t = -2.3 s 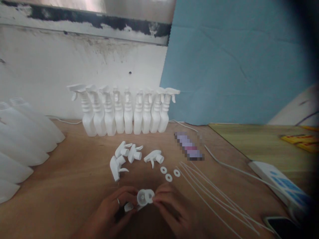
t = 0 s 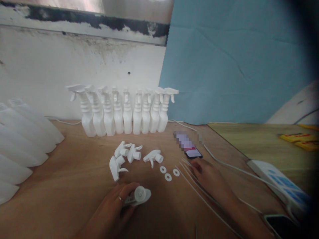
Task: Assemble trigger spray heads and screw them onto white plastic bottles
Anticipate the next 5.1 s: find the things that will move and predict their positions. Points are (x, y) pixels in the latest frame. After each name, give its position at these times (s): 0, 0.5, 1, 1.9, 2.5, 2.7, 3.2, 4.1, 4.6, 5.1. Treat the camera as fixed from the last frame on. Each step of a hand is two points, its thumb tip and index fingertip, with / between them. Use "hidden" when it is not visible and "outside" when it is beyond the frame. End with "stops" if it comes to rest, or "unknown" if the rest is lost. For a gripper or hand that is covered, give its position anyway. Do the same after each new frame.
white trigger spray head: (140, 197) (141, 200) (142, 200) (141, 200) (140, 199) (140, 199) (139, 201) (156, 210) (196, 158) (197, 157)
white plastic bottle: (6, 191) (6, 191) (6, 191) (6, 191) (6, 191) (6, 191) (6, 191) (6, 191) (6, 191) (71, 183)
thin translucent dip tube: hidden (221, 173) (296, 143) (169, 172) (160, 168) (160, 161) (148, 163) (147, 158) (153, 158) (156, 156)
left hand: (132, 203)/(137, 186) (136, 208)/(141, 196) (137, 207)/(142, 196) (137, 208)/(142, 197) (138, 207)/(142, 199) (139, 208)/(141, 201) (138, 208)/(139, 202) unknown
right hand: (195, 166)/(192, 167) (200, 158)/(195, 149) (262, 145)/(266, 130) (146, 190)/(147, 197) (144, 191)/(147, 200) (144, 190)/(148, 199) (142, 193)/(146, 201) (173, 219)/(162, 207) (198, 163)/(195, 161) (201, 162)/(199, 161)

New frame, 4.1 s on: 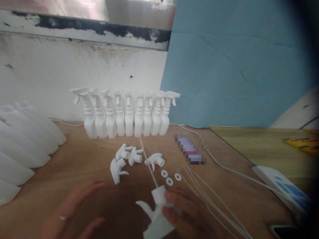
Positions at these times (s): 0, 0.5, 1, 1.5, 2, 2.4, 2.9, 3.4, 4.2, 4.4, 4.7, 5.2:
white trigger spray head: (157, 216) (197, 162) (198, 162) (200, 161) (182, 170) (170, 189) (173, 190) (172, 191) (173, 191) (173, 192) (174, 192) (182, 203)
white plastic bottle: (7, 193) (7, 193) (72, 186) (83, 190) (103, 200) (124, 210) (125, 211) (125, 212) (126, 213) (127, 215) (128, 214) (135, 220)
thin translucent dip tube: (148, 161) (154, 161) (157, 160) (156, 164) (154, 178) hidden hidden hidden hidden hidden hidden hidden
right hand: (175, 226)/(163, 212) (200, 168)/(197, 165) (203, 166)/(201, 165) (205, 165)/(203, 163) (187, 174)/(183, 169) (171, 196)/(165, 178) (167, 194)/(162, 182) (166, 194)/(164, 182) (164, 197)/(163, 182) (165, 194)/(164, 185) (167, 191)/(164, 182) (173, 209)/(163, 195)

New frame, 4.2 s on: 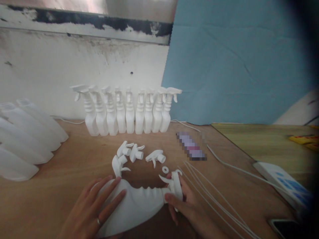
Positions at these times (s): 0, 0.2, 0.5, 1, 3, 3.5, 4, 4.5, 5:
white trigger spray head: (174, 187) (175, 188) (176, 187) (184, 198) (40, 102) (64, 92) (67, 91) stops
white trigger spray head: (118, 166) (118, 166) (118, 166) (118, 166) (118, 166) (118, 166) (118, 166) (119, 168) (129, 180)
white plastic bottle: (129, 207) (130, 209) (130, 208) (137, 214) (68, 134) (78, 119) (80, 119) stops
small white ring gasket: (170, 177) (170, 177) (170, 177) (170, 177) (170, 177) (170, 177) (170, 177) (170, 179) (163, 186)
left hand: (119, 217)/(125, 194) (119, 218)/(125, 196) (118, 219)/(124, 199) outside/(125, 199) (78, 143)/(55, 137) (86, 128)/(71, 122) (86, 133)/(75, 123) (121, 179)/(124, 165) (127, 189)/(128, 184)
right hand: (166, 192)/(165, 178) (167, 189)/(165, 181) (168, 187)/(166, 178) (175, 204)/(164, 191) (164, 209)/(153, 190) (163, 208)/(153, 193) (163, 201)/(156, 194) (173, 182)/(168, 176) (167, 190)/(161, 187)

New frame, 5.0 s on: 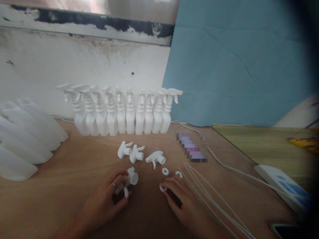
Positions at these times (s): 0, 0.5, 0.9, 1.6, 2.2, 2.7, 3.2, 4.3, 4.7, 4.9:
white trigger spray head: (128, 181) (139, 187) (136, 190) (140, 191) (139, 191) (139, 192) (137, 187) stops
small white ring gasket: (163, 188) (159, 186) (141, 188) hidden hidden hidden hidden (138, 187) stops
thin translucent dip tube: hidden hidden hidden hidden hidden hidden hidden (223, 185) (232, 154) (189, 129)
left hand: (127, 191)/(127, 185) (135, 190)/(138, 179) (137, 196)/(141, 182) (135, 199)/(145, 186) (134, 198)/(146, 188) (134, 198)/(146, 190) (133, 200)/(146, 188) (130, 195)/(137, 177) (131, 194)/(138, 181) (132, 195)/(140, 183)
right hand: (167, 191)/(161, 189) (160, 187)/(155, 179) (143, 195)/(141, 189) (143, 198)/(138, 190) (142, 199)/(137, 192) (143, 198)/(137, 191) (142, 198)/(136, 185) (202, 166)/(199, 167) (199, 144)/(197, 137) (166, 152)/(162, 158)

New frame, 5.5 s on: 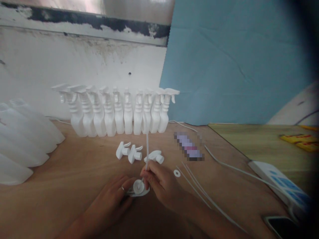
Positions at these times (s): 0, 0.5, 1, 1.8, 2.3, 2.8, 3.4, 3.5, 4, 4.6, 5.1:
white trigger spray head: (139, 189) (137, 190) (137, 193) (194, 195) (217, 153) (209, 159) (203, 161) (202, 161) (170, 191) stops
white plastic bottle: (11, 169) (11, 169) (11, 169) (11, 169) (65, 174) (93, 176) (93, 178) (97, 181) (120, 204) (123, 205) (123, 206)
thin translucent dip tube: (148, 143) (131, 157) (147, 156) (174, 146) (171, 154) (166, 163) (160, 166) (160, 166) hidden hidden hidden
right hand: (143, 170)/(145, 180) (138, 183)/(143, 190) (145, 186)/(140, 177) (189, 197)/(190, 181) (220, 155)/(210, 154) (207, 164)/(205, 162) unknown

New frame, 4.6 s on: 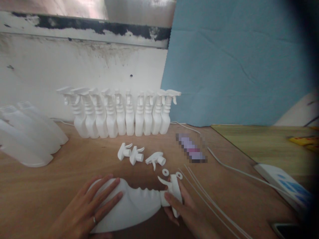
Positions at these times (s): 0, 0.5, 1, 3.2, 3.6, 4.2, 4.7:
white trigger spray head: (172, 193) (173, 193) (173, 194) (229, 217) (313, 125) (188, 96) (181, 97)
white plastic bottle: (125, 206) (125, 208) (124, 208) (148, 226) (210, 148) (177, 119) (173, 120)
left hand: (110, 222)/(121, 195) (111, 223)/(122, 194) (110, 225)/(122, 196) (123, 230)/(135, 209) (114, 198)/(122, 180) (111, 163)/(111, 156) (122, 164)/(125, 152)
right hand: (166, 193)/(163, 180) (165, 196)/(163, 185) (164, 197)/(164, 181) (146, 209)/(142, 205) (197, 154)/(205, 152) (179, 118)/(182, 118) (174, 121)/(177, 118)

